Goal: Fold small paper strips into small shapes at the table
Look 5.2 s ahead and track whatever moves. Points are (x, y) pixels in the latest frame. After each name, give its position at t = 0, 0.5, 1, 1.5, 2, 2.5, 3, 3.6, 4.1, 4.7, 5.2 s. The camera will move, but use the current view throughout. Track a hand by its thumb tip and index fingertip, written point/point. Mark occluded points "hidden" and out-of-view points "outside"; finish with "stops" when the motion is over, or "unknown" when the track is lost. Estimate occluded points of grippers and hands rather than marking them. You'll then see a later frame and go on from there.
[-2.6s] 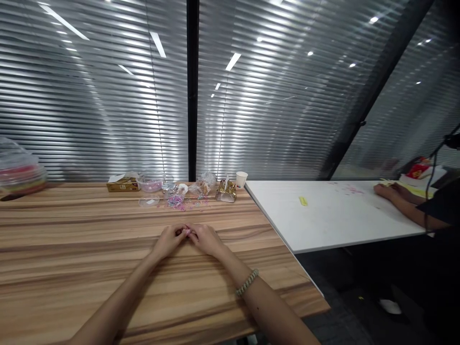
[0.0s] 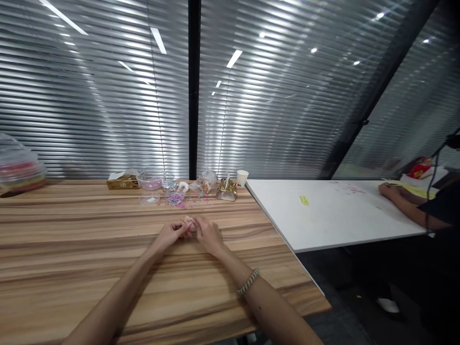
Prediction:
left hand: (192, 224)/(190, 235) (196, 226)/(197, 231) (184, 220)/(184, 221) (190, 222)/(190, 223) (191, 222)/(190, 226) (191, 222)/(189, 227) (191, 222)/(188, 228) (190, 224)/(189, 227) (188, 223)/(185, 216) (195, 227)/(195, 230) (197, 229)/(197, 227)

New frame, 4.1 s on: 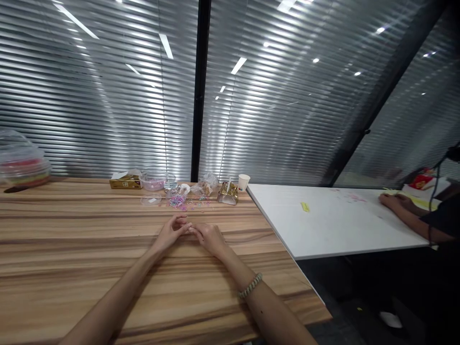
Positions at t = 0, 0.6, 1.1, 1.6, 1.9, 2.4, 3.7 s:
left hand: (190, 224)/(186, 218) (197, 229)/(196, 232) (198, 231)/(198, 230) (196, 226)/(196, 224) (194, 221)/(193, 229) (193, 222)/(191, 229) (190, 224)/(188, 228)
right hand: (192, 231)/(188, 228) (195, 222)/(198, 226) (194, 222)/(196, 229) (197, 223)/(195, 230) (193, 230)/(192, 234) (192, 229)/(190, 235) (187, 227)/(188, 239)

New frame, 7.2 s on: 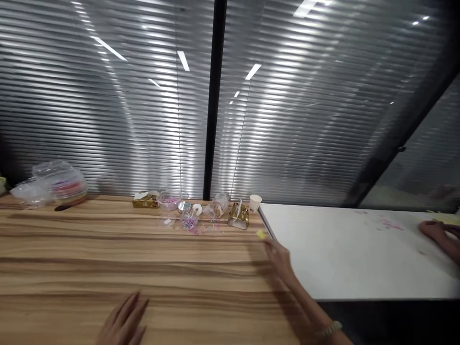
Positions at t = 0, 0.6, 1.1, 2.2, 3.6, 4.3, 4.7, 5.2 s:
pink paper strip: hidden hidden hidden hidden hidden hidden (195, 233) (198, 245)
small yellow folding tool: (262, 236) (192, 244) (184, 249) (183, 256) (186, 258) (189, 249) (203, 243) (213, 242)
left hand: (145, 323)/(153, 297) (193, 252)/(196, 249) (184, 249)/(185, 246) (185, 252)/(183, 245) (187, 255)/(185, 246) (190, 252)/(194, 244) (195, 234)/(198, 231) (201, 245)/(200, 248)
right hand: (267, 245)/(262, 241) (194, 257)/(187, 249) (191, 261)/(182, 253) (189, 269)/(185, 271) (191, 252)/(189, 256) (194, 249)/(189, 256) (207, 245)/(202, 250) (215, 242)/(212, 241)

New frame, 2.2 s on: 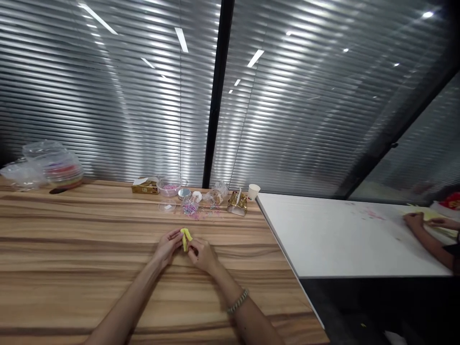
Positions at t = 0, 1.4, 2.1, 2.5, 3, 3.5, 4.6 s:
pink paper strip: hidden hidden hidden (195, 219) (199, 229) (201, 239) (199, 239)
small yellow folding tool: (185, 239) (190, 239) (194, 231) (206, 227) (215, 228) (211, 231) (216, 232)
left hand: (186, 235)/(184, 230) (189, 238)/(187, 230) (192, 235)/(195, 229) (196, 219)/(198, 217) (202, 230)/(200, 232) (203, 240)/(203, 241) (201, 239)/(200, 239)
right hand: (191, 251)/(187, 253) (193, 235)/(190, 239) (196, 233)/(190, 240) (208, 230)/(203, 234) (215, 228)/(212, 227) (209, 239)/(199, 235) (206, 237)/(204, 233)

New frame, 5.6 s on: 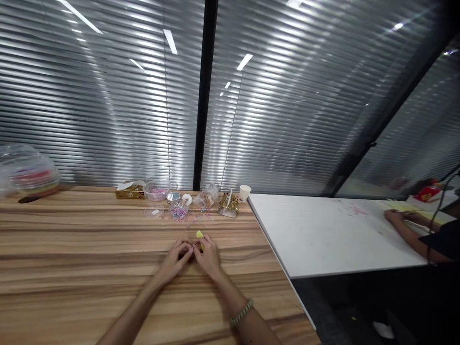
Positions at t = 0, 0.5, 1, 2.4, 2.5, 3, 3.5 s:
small yellow folding tool: (200, 237) (201, 236) (198, 240) (190, 242) (189, 242) (190, 246) (191, 248)
left hand: (194, 250)/(194, 254) (187, 245)/(187, 258) (185, 245)/(189, 239) (187, 243)/(188, 238) (187, 243)/(188, 238) (188, 245)/(189, 243) (188, 245)/(188, 246)
right hand: (196, 245)/(193, 246) (196, 245)/(194, 242) (191, 246)/(190, 245) (193, 247)/(186, 238) (194, 247)/(185, 239) (193, 250)/(183, 248) (191, 251)/(188, 248)

